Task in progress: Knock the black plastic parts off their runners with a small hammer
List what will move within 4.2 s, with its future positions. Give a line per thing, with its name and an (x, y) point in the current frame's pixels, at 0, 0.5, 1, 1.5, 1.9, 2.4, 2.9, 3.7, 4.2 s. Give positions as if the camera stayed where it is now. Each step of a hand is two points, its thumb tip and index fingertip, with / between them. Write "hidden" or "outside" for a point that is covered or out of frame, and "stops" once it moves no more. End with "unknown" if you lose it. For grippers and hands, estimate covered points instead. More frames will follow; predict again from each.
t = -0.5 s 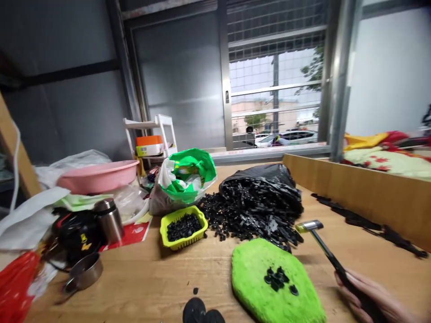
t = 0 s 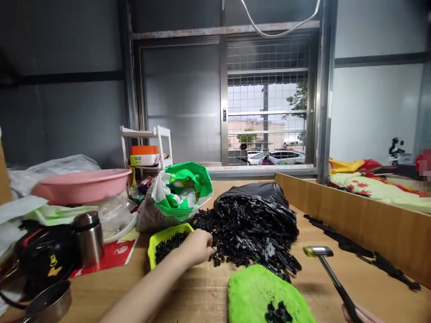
small hammer with black handle: hidden (341, 288) (361, 314) (363, 315) (360, 308) outside (368, 321) (363, 309) (361, 310)
black plastic runner with parts: hidden hidden hidden (217, 268) (217, 268) (217, 268) (217, 268) (228, 279) (224, 292)
black plastic runner strip: hidden hidden hidden (206, 243) (207, 259) (212, 265) stops
left hand: (211, 253)/(213, 256) (215, 248)/(220, 252) (214, 249)/(218, 255) (200, 244)/(206, 243) (200, 259)/(202, 258) (246, 298)/(254, 285) (195, 285)/(213, 262) (212, 275)/(219, 276) (208, 289)/(214, 296)

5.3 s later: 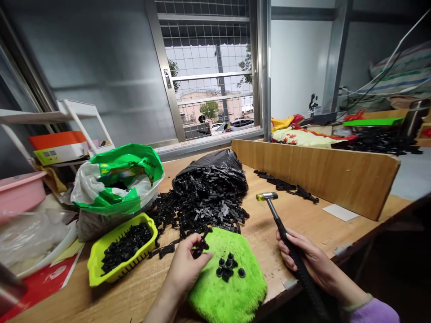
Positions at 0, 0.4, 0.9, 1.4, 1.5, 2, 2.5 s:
small hammer with black handle: (286, 240) (286, 239) (286, 239) (283, 234) (282, 233) (280, 232) (253, 232)
black plastic runner with parts: (201, 245) (212, 243) (213, 259) (190, 250) (192, 249) (194, 244) (190, 247)
left hand: (213, 254)/(210, 250) (215, 254)/(217, 255) (212, 273)/(213, 277) (196, 245)/(194, 250) (199, 244)/(196, 247) (207, 243)/(204, 243) (207, 244)/(202, 242)
right hand: (283, 234)/(279, 237) (284, 234)/(280, 238) (283, 233)/(279, 237) (284, 234)/(278, 237) (284, 234)/(277, 237) (280, 234)/(276, 240) (264, 249)/(264, 251)

